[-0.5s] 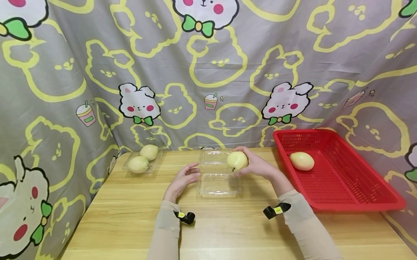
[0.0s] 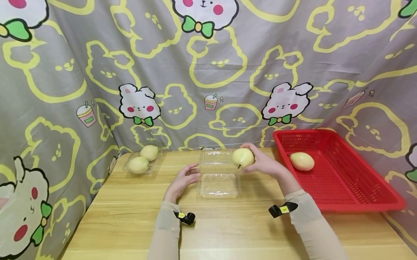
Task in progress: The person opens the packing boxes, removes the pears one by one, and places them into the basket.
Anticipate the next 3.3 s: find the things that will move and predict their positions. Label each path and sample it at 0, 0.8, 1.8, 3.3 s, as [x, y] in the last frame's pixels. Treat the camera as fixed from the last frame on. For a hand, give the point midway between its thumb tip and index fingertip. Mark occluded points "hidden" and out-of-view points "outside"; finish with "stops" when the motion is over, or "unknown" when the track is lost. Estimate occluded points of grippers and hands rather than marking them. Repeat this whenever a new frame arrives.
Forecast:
yellow pear: [243, 157] [250, 154] [266, 148] [294, 146]
right hand: [242, 161] [249, 156] [266, 150] [295, 146]

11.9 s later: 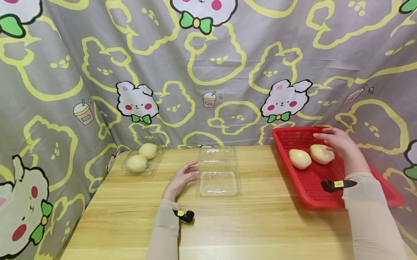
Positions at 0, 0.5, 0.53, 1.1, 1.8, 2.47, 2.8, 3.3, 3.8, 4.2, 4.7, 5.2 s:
left hand: [198, 168] [197, 168] [198, 168] [197, 167] [190, 161] [173, 154] [162, 152] [147, 154] [134, 158] [127, 162] [125, 166] [125, 169]
right hand: [323, 132] [311, 126] [310, 126] [288, 124] [267, 131] [250, 138] [241, 141] [222, 147] [205, 151] [194, 155] [188, 157] [182, 159]

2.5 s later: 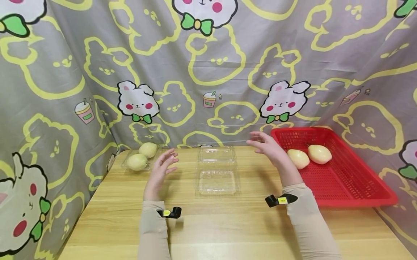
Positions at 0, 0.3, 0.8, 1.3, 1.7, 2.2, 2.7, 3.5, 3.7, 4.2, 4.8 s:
left hand: [173, 153] [162, 151] [147, 153] [135, 156] [128, 160] [126, 164] [125, 168] [125, 168] [125, 169] [123, 169] [119, 166]
right hand: [249, 138] [240, 141] [221, 146] [205, 151] [194, 154] [188, 156] [182, 158] [174, 160] [171, 161] [167, 164] [159, 166]

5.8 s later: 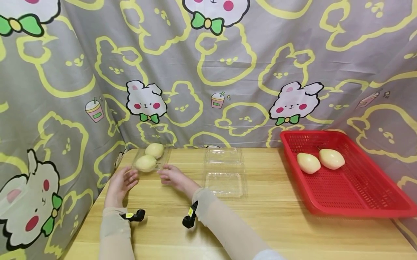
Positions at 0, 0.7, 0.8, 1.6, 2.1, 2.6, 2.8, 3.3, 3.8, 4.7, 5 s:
clear plastic box with two pears: [150, 158] [150, 163] [151, 163] [155, 165] [155, 165] [155, 165] [155, 165] [155, 166] [153, 170] stops
left hand: [128, 167] [130, 173] [130, 174] [137, 178] [138, 174] [139, 167] [138, 165] [136, 167] [130, 173] [129, 163] [129, 163]
right hand: [159, 171] [161, 172] [161, 172] [169, 173] [170, 172] [165, 175] [164, 176] [166, 174] [171, 175] [168, 179] [168, 178]

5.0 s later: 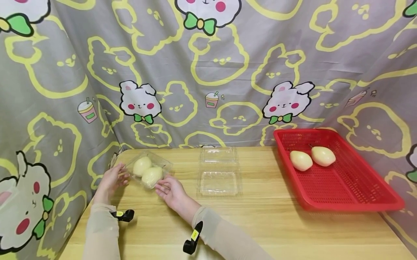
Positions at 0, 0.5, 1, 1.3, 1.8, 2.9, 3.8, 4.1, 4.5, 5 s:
empty clear plastic clamshell box: [219, 171] [219, 171] [219, 171] [219, 171] [219, 171] [226, 172] [241, 174] [244, 174] [249, 173] [250, 173]
clear plastic box with two pears: [147, 170] [148, 172] [150, 175] [154, 175] [160, 174] [178, 173] [193, 171] [197, 171] [200, 171] [201, 171]
left hand: [124, 164] [122, 169] [121, 176] [125, 177] [133, 174] [151, 173] [168, 176] [172, 177] [176, 177] [176, 178]
right hand: [163, 178] [165, 178] [166, 180] [171, 180] [178, 178] [195, 177] [212, 176] [216, 176] [221, 175] [222, 177]

